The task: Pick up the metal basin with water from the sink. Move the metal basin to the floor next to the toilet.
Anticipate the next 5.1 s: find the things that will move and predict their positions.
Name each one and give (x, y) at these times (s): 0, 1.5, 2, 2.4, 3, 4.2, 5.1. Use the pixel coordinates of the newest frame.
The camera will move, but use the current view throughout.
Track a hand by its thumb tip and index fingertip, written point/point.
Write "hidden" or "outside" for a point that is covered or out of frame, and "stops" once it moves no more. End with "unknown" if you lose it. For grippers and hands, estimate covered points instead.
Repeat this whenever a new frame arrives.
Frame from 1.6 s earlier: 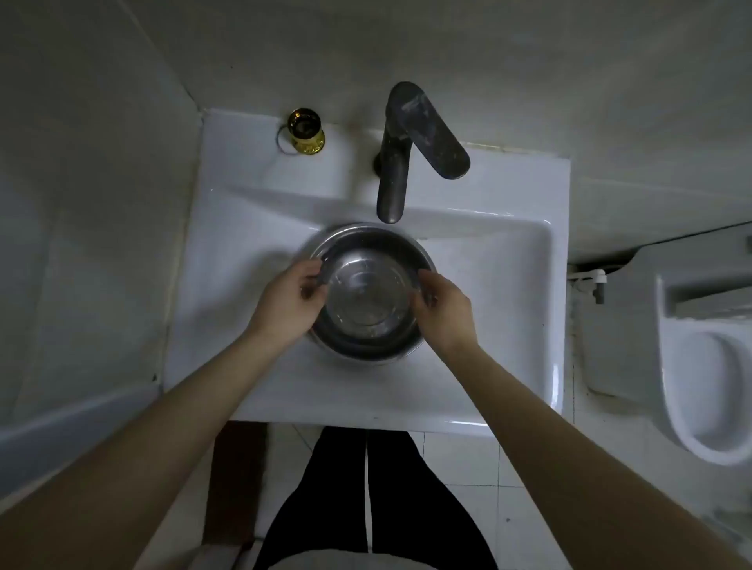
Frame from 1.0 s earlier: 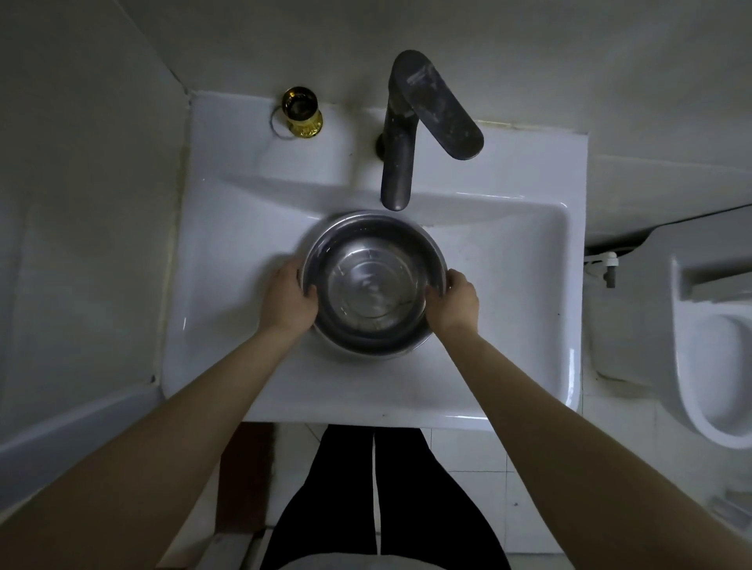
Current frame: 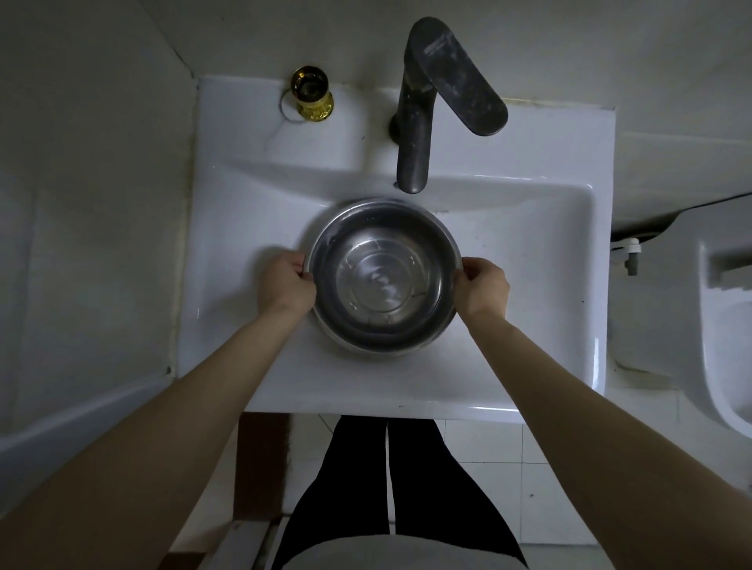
round stainless steel basin: (382, 276) (411, 330) (422, 345) (448, 342) (533, 340) outside outside
left hand: (301, 276)/(311, 270) (303, 313)/(308, 309) (294, 314)/(297, 301) (297, 294)/(305, 288) (352, 250)/(362, 249) (677, 315)/(668, 299) outside
right hand: (461, 266)/(457, 260) (522, 305)/(497, 313) (555, 318)/(525, 324) (609, 320)/(571, 320) outside/(707, 317) outside outside

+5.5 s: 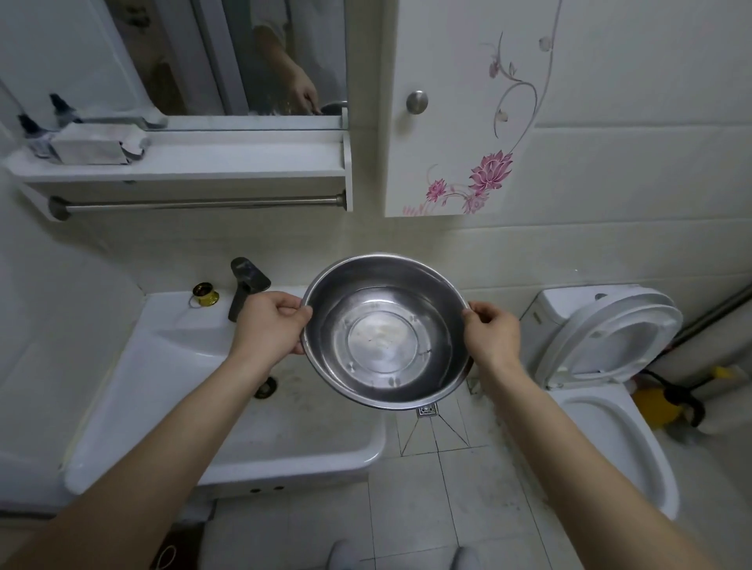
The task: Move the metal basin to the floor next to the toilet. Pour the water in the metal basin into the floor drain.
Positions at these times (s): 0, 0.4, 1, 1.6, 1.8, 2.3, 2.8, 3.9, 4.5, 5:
round stainless steel basin: (387, 331) (420, 325) (475, 333) (487, 337) (482, 336) (474, 341) (469, 365) (463, 406) (460, 413) (461, 415)
left hand: (306, 307)/(308, 306) (340, 310)/(341, 309) (401, 326)/(405, 325) (420, 326)/(425, 324) (419, 323)/(419, 320) (418, 326)/(419, 322) (423, 352)/(424, 348) (428, 392)/(426, 392) (426, 406)/(427, 407) (427, 410)/(428, 411)
right hand: (469, 308)/(458, 312) (494, 296)/(482, 299) (540, 301)/(528, 306) (546, 316)/(547, 332) (543, 318)/(537, 328) (532, 328)/(523, 333) (519, 354)/(511, 358) (499, 402)/(494, 406) (492, 403)/(487, 403) (492, 402)/(488, 405)

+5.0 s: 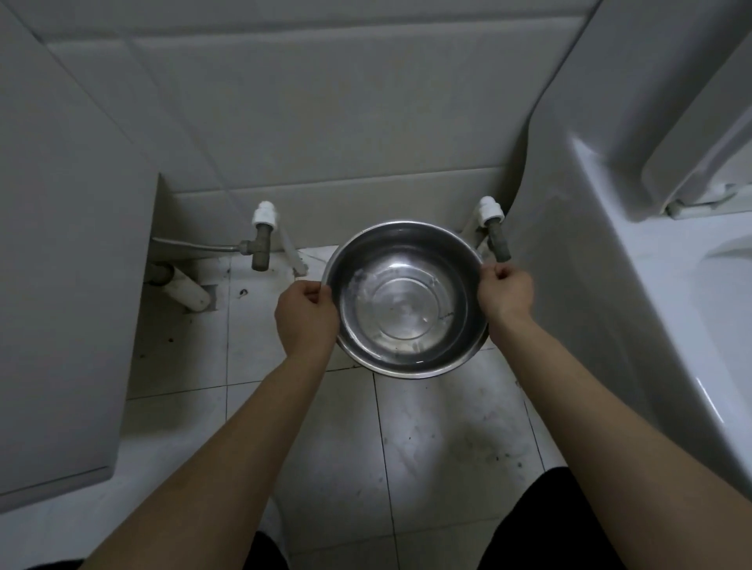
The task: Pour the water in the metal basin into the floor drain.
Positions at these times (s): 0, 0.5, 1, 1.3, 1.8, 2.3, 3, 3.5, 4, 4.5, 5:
left hand: (321, 287)/(327, 290) (326, 297)/(328, 297) (325, 312)/(326, 312) (327, 316)/(329, 315) (333, 319)/(340, 319) (337, 322)/(345, 321) (343, 313)/(341, 310) stops
right hand: (489, 265)/(476, 273) (479, 270)/(471, 273) (465, 273)/(454, 274) (461, 266)/(450, 271) (463, 265)/(455, 266) (463, 261)/(459, 268) (471, 256)/(464, 263) (466, 250)/(462, 258) (460, 246)/(457, 254) stops

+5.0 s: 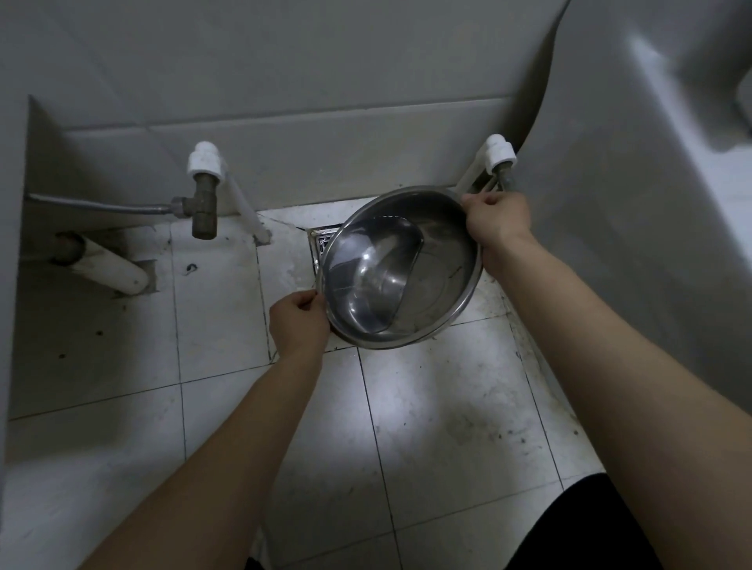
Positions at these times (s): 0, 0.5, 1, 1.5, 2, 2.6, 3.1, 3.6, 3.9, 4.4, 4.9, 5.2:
right hand: (465, 194)/(462, 206) (457, 190)/(451, 203) (462, 193)/(456, 208) (464, 189)/(459, 206) (464, 187)/(455, 202) (463, 185)/(453, 195) (469, 180)/(460, 194) (470, 181)/(462, 194) (470, 182)/(462, 195) (465, 181)/(460, 197) stops

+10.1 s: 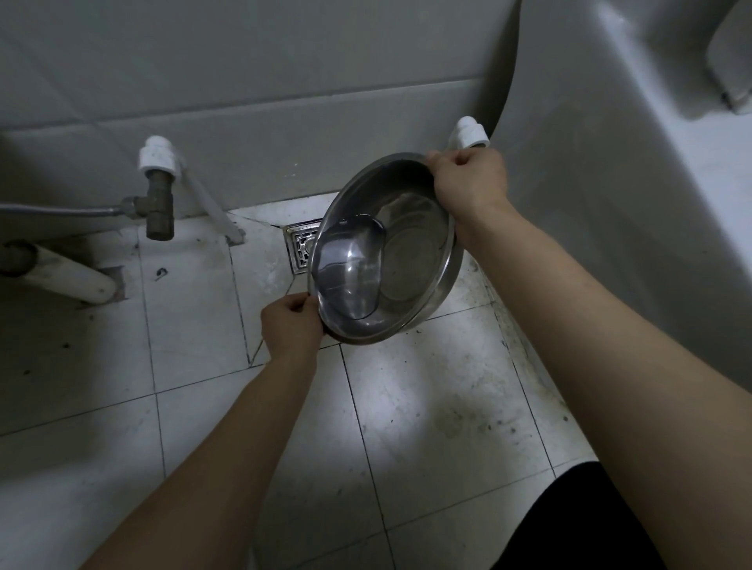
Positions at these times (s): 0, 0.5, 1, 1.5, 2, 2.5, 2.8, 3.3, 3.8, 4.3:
right hand: (429, 152)/(429, 169) (427, 152)/(426, 171) (428, 151)/(428, 172) (430, 149)/(436, 158) (428, 149)/(425, 168) (425, 148)/(423, 169) (422, 147)/(419, 169) (420, 143)/(430, 158) stops

